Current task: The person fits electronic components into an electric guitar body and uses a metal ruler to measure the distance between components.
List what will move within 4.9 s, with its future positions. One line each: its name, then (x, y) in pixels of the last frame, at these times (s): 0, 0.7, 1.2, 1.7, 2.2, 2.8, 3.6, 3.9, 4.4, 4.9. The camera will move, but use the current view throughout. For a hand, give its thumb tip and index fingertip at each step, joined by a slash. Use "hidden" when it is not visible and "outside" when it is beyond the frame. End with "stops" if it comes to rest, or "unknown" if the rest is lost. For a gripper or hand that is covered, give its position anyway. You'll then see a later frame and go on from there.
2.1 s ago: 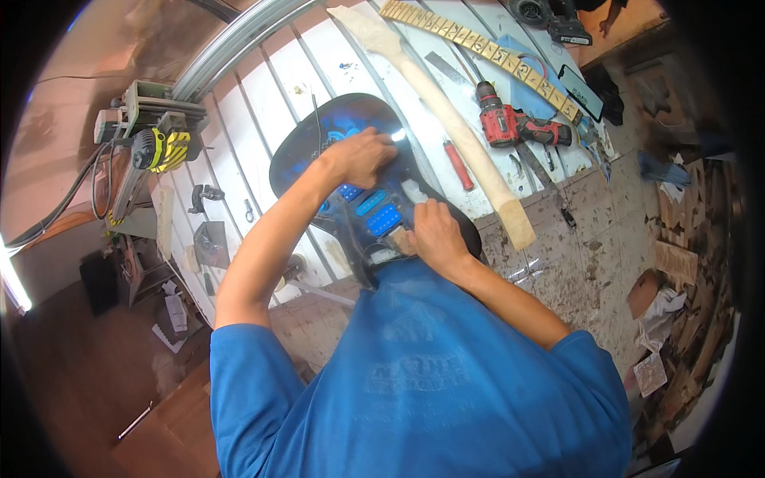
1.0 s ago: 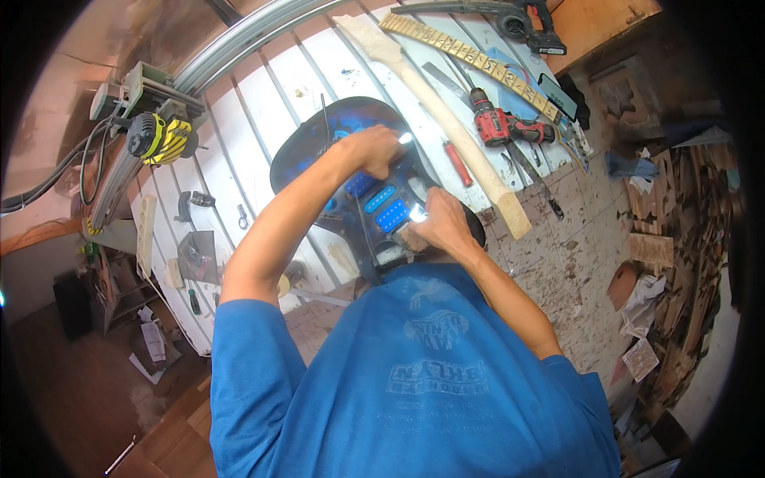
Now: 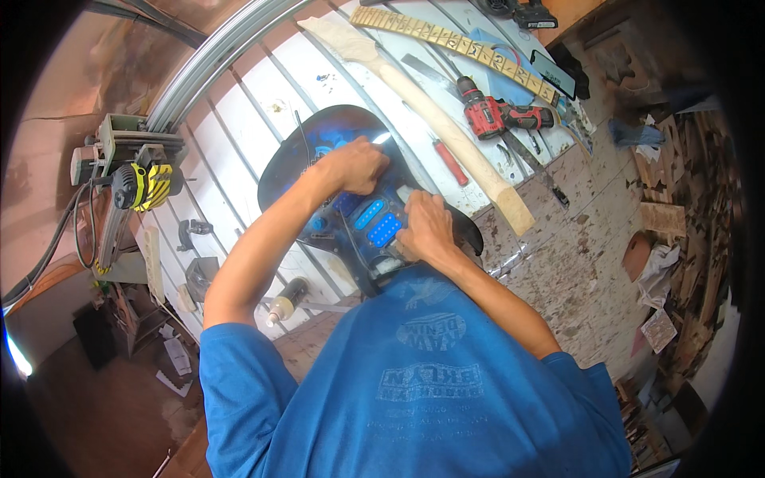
right hand: (405, 230)/(412, 207) (404, 231)/(411, 209) (404, 231)/(409, 209) (404, 229)/(408, 208) (394, 195)/(391, 194) (389, 183)/(377, 187) (390, 185)/(375, 189) (389, 184)/(374, 188) (390, 189)/(378, 190) (387, 182)/(380, 186)

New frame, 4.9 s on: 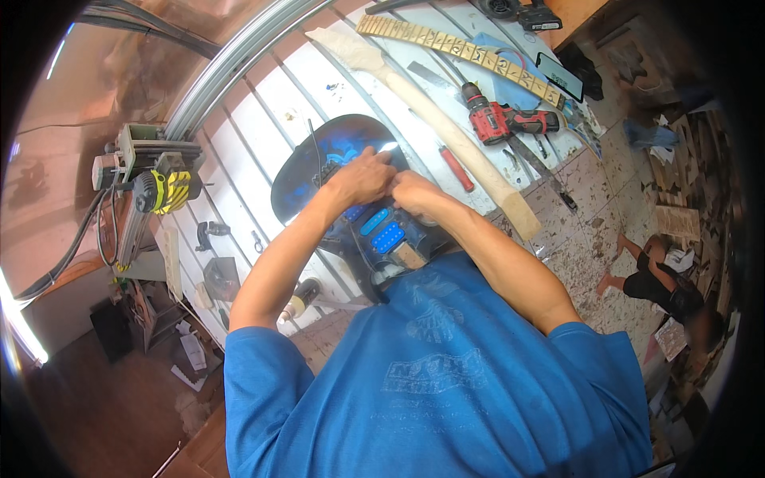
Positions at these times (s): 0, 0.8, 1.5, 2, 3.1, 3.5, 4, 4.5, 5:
left hand: (388, 181)/(383, 182) (365, 171)/(369, 170) (353, 162)/(361, 156) (305, 245)/(299, 238) (333, 240)/(332, 237) (333, 235)/(326, 231) (317, 228)/(301, 217) (317, 235)/(309, 227) (317, 236)/(308, 228)
right hand: (394, 188)/(389, 191) (403, 193)/(400, 196) (399, 190)/(398, 193) (381, 187)/(385, 182) (326, 231)/(315, 216) (318, 223)/(315, 217) (312, 220)/(307, 215) (311, 223)/(303, 211) (315, 231)/(308, 217)

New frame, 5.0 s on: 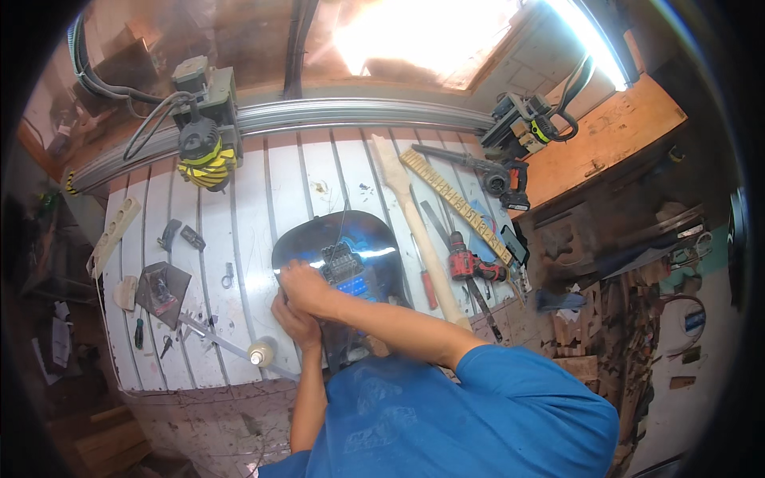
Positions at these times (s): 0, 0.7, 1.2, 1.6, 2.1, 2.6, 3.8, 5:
left hand: (294, 300)/(283, 289) (291, 301)/(280, 289) (290, 300)/(279, 288) (294, 300)/(287, 281) (302, 280)/(295, 280) (299, 275)/(295, 280) (300, 274)/(297, 278) (290, 294)/(281, 279)
right hand: (291, 295)/(290, 279) (290, 290)/(291, 277) (298, 296)/(305, 287) (313, 296)/(308, 285) (319, 298)/(316, 281) (318, 298)/(319, 285) (319, 299)/(325, 286) (303, 282)/(298, 271)

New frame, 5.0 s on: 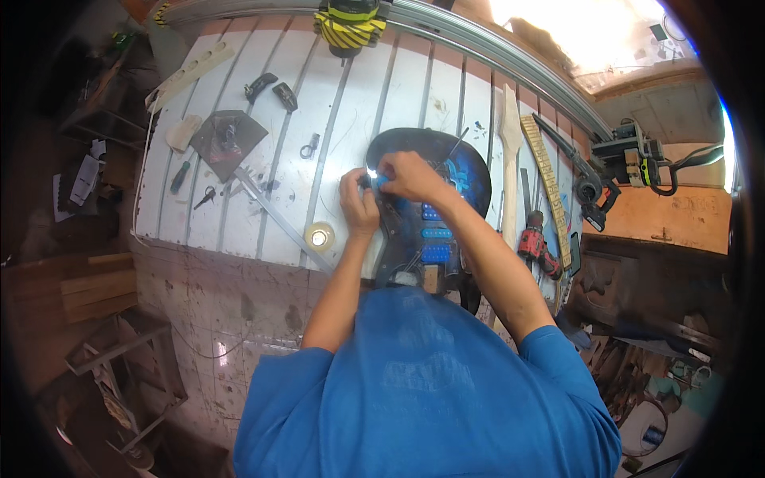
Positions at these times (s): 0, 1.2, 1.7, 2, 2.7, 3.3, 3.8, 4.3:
thin metal wire: hidden (415, 252) (415, 252) (415, 252) (412, 261) (410, 268) stops
left hand: (366, 191)/(363, 172) (372, 295)/(369, 280) (355, 303)/(354, 291) (359, 296)/(355, 283) (363, 276)/(362, 265) (376, 247)/(370, 247) stops
right hand: (387, 185)/(386, 172) (426, 283)/(433, 276) (384, 308)/(373, 302) (384, 310)/(372, 300) (381, 299)/(375, 296) (409, 269)/(417, 265) stops

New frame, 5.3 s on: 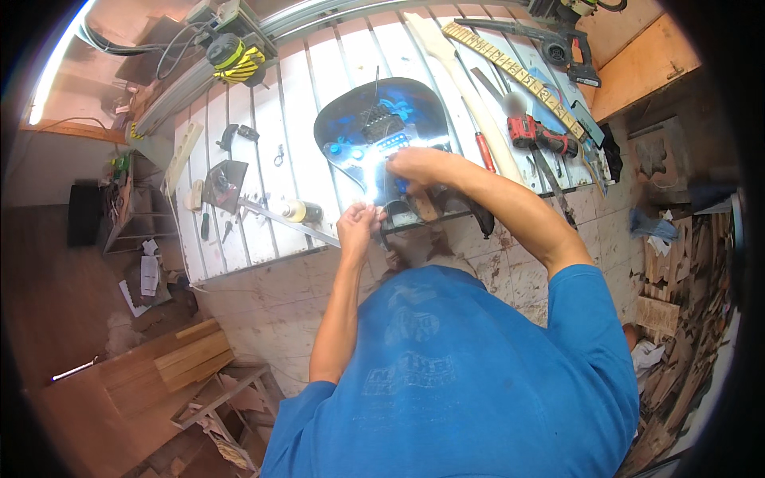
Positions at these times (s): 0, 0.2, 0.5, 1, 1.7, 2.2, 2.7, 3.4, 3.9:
red-handled screwdriver: (483, 146) (483, 146) (483, 146) (483, 146) (477, 147) (455, 144) (397, 169) (375, 168) hidden
thin metal wire: (385, 198) (387, 198) (375, 190) (381, 182) (375, 180) (383, 184) (388, 187) (382, 186) (382, 184)
left hand: (372, 205)/(368, 203) (373, 206)/(369, 203) (371, 208)/(368, 205) (374, 201)/(365, 210) (371, 207)/(362, 219) (378, 200)/(373, 212) (385, 196)/(378, 207) stops
right hand: (413, 187)/(403, 173) (413, 187)/(401, 174) (412, 191)/(399, 177) (412, 187)/(399, 171) (480, 164)/(483, 147) (469, 138)/(468, 130) (403, 164)/(406, 154) (397, 173)/(389, 169) (381, 169)/(372, 165)

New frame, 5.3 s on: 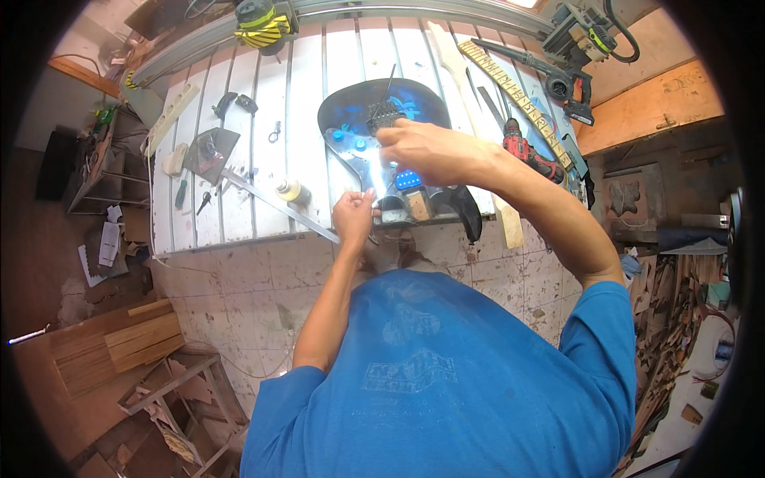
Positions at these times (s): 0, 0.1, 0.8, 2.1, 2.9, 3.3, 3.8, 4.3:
thin metal wire: (378, 178) (377, 178) (375, 178) hidden hidden (371, 170) (369, 166) (340, 169)
left hand: (372, 189)/(366, 199) (371, 190)/(367, 199) (370, 191)/(365, 199) (381, 195)/(357, 207) (380, 202)/(355, 209) (359, 181)/(356, 194) (353, 174)/(354, 184) (345, 176)/(349, 184)
right hand: (399, 165)/(392, 158) (399, 162)/(393, 157) (397, 163)/(396, 153) (449, 144)/(451, 140) (450, 143)/(453, 137) stops

